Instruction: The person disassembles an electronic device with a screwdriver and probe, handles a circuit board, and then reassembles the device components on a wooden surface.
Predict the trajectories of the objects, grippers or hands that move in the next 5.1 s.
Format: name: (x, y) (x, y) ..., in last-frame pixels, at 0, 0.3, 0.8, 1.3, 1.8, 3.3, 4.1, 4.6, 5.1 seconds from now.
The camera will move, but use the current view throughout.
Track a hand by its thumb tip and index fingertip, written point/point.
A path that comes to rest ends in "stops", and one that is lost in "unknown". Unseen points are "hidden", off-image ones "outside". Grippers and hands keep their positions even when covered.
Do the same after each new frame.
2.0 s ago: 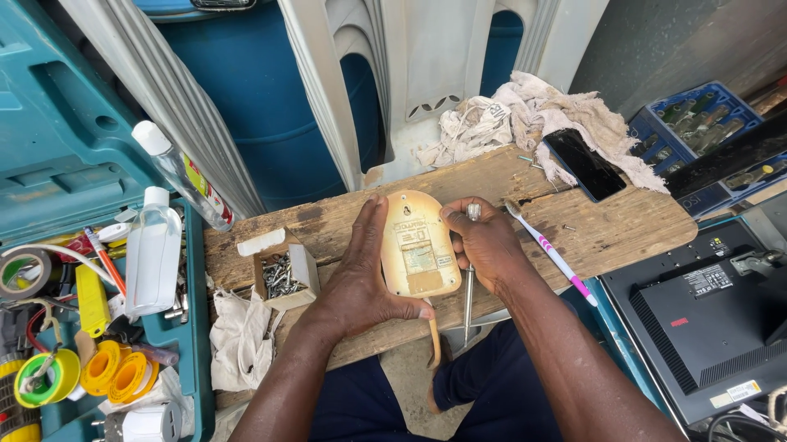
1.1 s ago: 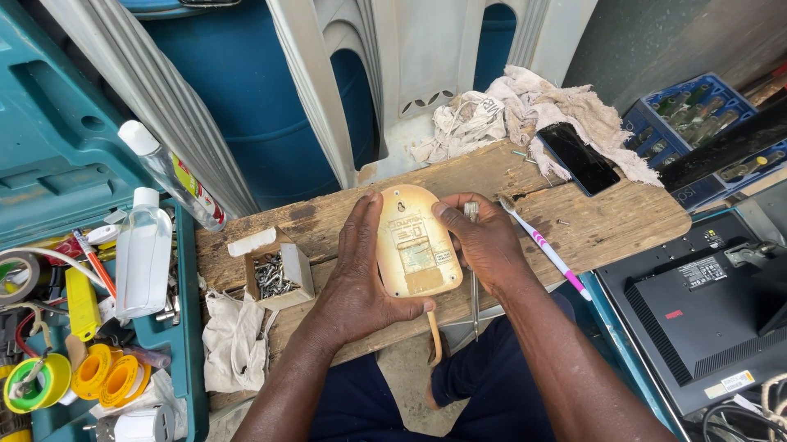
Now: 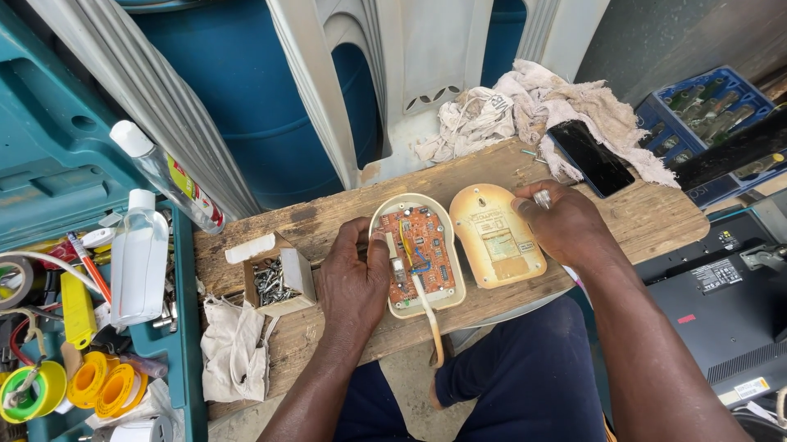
yellowed plastic back cover: (497, 236) (488, 231) (474, 223) stops
cream device housing with circuit board and cord: (417, 254) (411, 255) (412, 248) (412, 246) (407, 248) stops
clear-handled screwdriver: (545, 203) (548, 213) (482, 257) (482, 256) (477, 256) stops
left hand: (371, 234)/(374, 220) (370, 235)/(371, 217) (394, 241)/(372, 211) (401, 253)/(374, 209) stops
right hand: (525, 208)/(518, 200) (512, 207)/(514, 216) (461, 271)/(459, 262) (463, 270)/(462, 260) (461, 268)/(458, 260) (458, 272)/(456, 262) stops

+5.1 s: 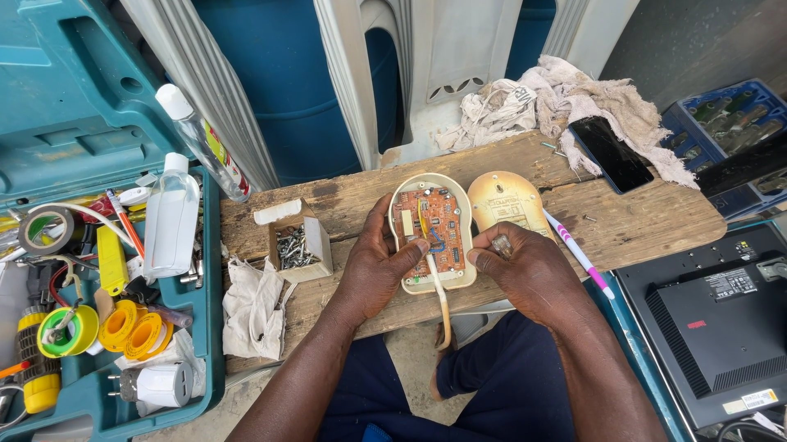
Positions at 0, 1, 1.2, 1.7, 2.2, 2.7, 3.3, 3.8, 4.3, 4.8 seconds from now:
clear-handled screwdriver: (500, 246) (500, 245) (499, 245) (493, 250) (528, 240) (573, 227) (506, 176) (502, 180) (494, 180) (500, 171)
right hand: (481, 260)/(479, 251) (480, 261)/(478, 252) (479, 262)/(476, 253) (452, 273)/(475, 254) (443, 275)/(478, 245) (572, 180)/(555, 174) (527, 139)/(530, 149) (522, 145)/(526, 153) (498, 151)/(510, 153) (506, 143)/(512, 140)

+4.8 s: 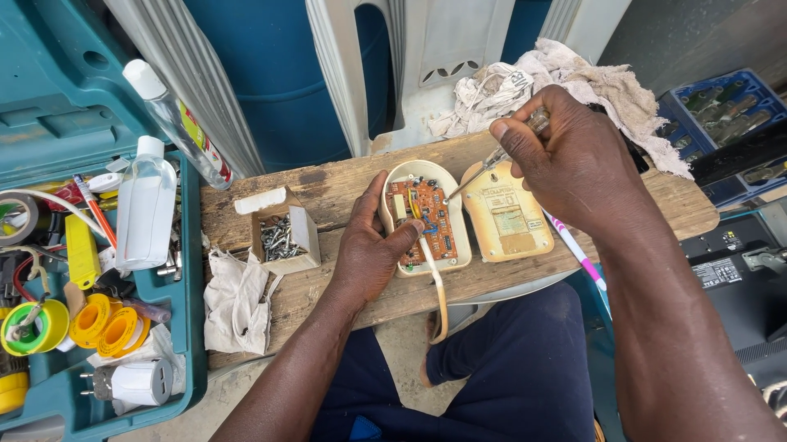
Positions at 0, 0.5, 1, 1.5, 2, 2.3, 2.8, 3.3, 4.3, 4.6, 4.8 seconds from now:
cream device housing with circuit board and cord: (424, 217) (426, 217) (431, 223) (433, 232) (431, 229) stops
clear-handled screwdriver: (496, 157) (504, 163) (489, 159) (479, 168) (478, 168) (477, 172) (475, 175) (474, 174) (481, 157) (478, 165) (477, 172)
right hand: (503, 128)/(509, 125) (523, 150)/(512, 133) (492, 105)/(520, 132) (475, 149)/(487, 146) (475, 138)/(508, 150) (485, 155)/(491, 153) (489, 158)/(483, 164) (477, 155)/(458, 139) (506, 152)/(454, 136) (490, 161)/(447, 133) (467, 148)/(471, 106)

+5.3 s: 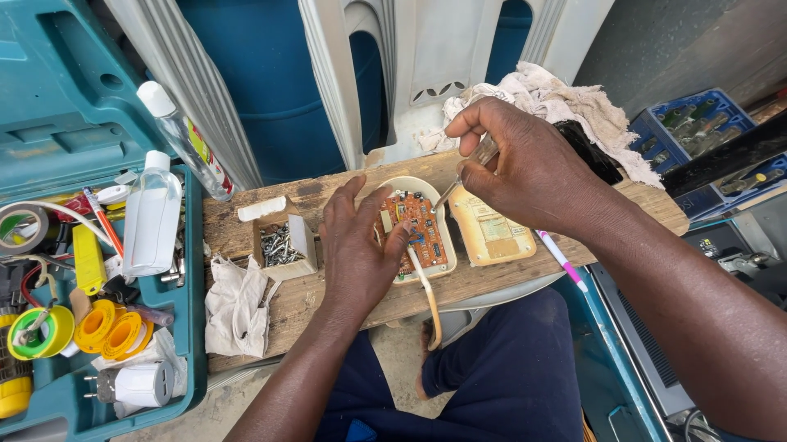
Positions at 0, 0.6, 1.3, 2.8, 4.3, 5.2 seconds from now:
yellowed plastic back cover: (492, 226) (492, 226) (492, 226) (492, 226) (492, 226) (484, 200)
cream device housing with circuit board and cord: (414, 230) (426, 240) (429, 242) (429, 241) (421, 244) (410, 240)
clear-handled screwdriver: (470, 167) (472, 174) (483, 163) (502, 158) (636, 235) hidden
left hand: (404, 227)/(389, 189) (424, 206)/(429, 211) (430, 204)/(421, 205) (420, 198)/(432, 207) (383, 255)/(381, 213) (357, 243)/(352, 208)
right hand: (464, 168)/(451, 136) (501, 184)/(461, 170) (494, 137)/(489, 112) (518, 126)/(516, 108) (576, 142)/(563, 143) (454, 240)/(522, 192)

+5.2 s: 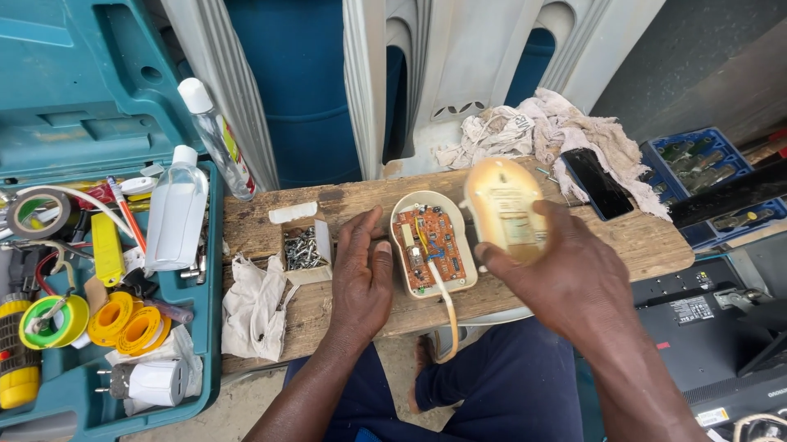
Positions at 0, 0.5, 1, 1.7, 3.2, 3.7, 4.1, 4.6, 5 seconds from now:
yellowed plastic back cover: (507, 211) (431, 233) (430, 233) (425, 235) (430, 240) (429, 234) stops
cream device housing with circuit board and cord: (433, 244) (419, 252) (423, 250) (422, 248) (428, 249) (426, 244) stops
left hand: (382, 243)/(378, 210) (373, 220)/(386, 198) (386, 217)/(389, 196) (395, 217)/(391, 195) (413, 227)/(411, 195) (440, 236)/(411, 188) stops
right hand: (479, 247)/(542, 207) (412, 276)/(469, 225) (408, 278)/(462, 228) (398, 273)/(454, 233) (467, 250)/(458, 240) (551, 174)/(543, 175) (545, 171)/(544, 175) (542, 176)/(542, 176) (542, 167)/(546, 170)

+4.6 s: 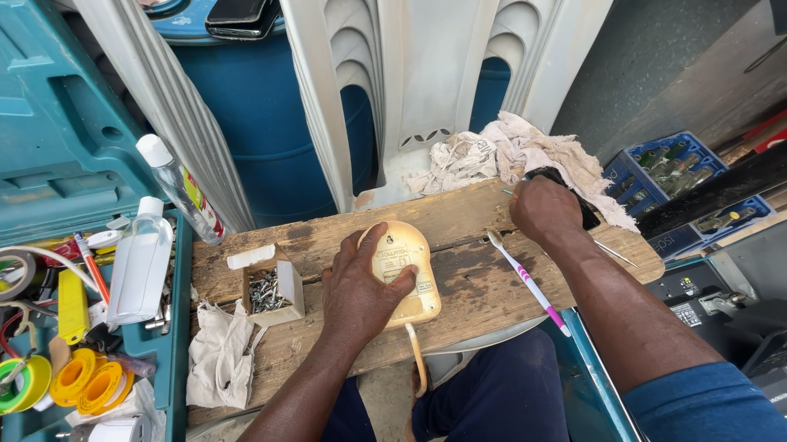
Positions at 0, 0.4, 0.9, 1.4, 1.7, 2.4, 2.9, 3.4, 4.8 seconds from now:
yellowed plastic back cover: (402, 270) (403, 269) (402, 270) (400, 268) (399, 269) (399, 270) (397, 269) (401, 285) (402, 287)
cream device housing with circuit board and cord: (402, 280) (403, 279) (402, 280) (401, 279) (400, 280) (400, 281) (398, 280) (402, 295) (403, 297)
clear-handled screwdriver: (604, 247) (596, 240) (579, 240) (559, 241) (545, 241) (535, 240) (531, 258) hidden hidden
left hand: (412, 270)/(383, 224) (413, 270)/(382, 225) (412, 270)/(381, 224) (411, 269)/(380, 225) (409, 268)/(379, 226) (409, 272)/(378, 228) (411, 271)/(366, 226) stops
right hand: (520, 200)/(521, 200) (516, 193)/(520, 196) (434, 229)/(421, 222) (430, 236)/(425, 233) (427, 231)/(432, 234) (417, 238)/(434, 244) (395, 231)/(389, 231) (353, 243)/(358, 244) (356, 253)/(369, 249)

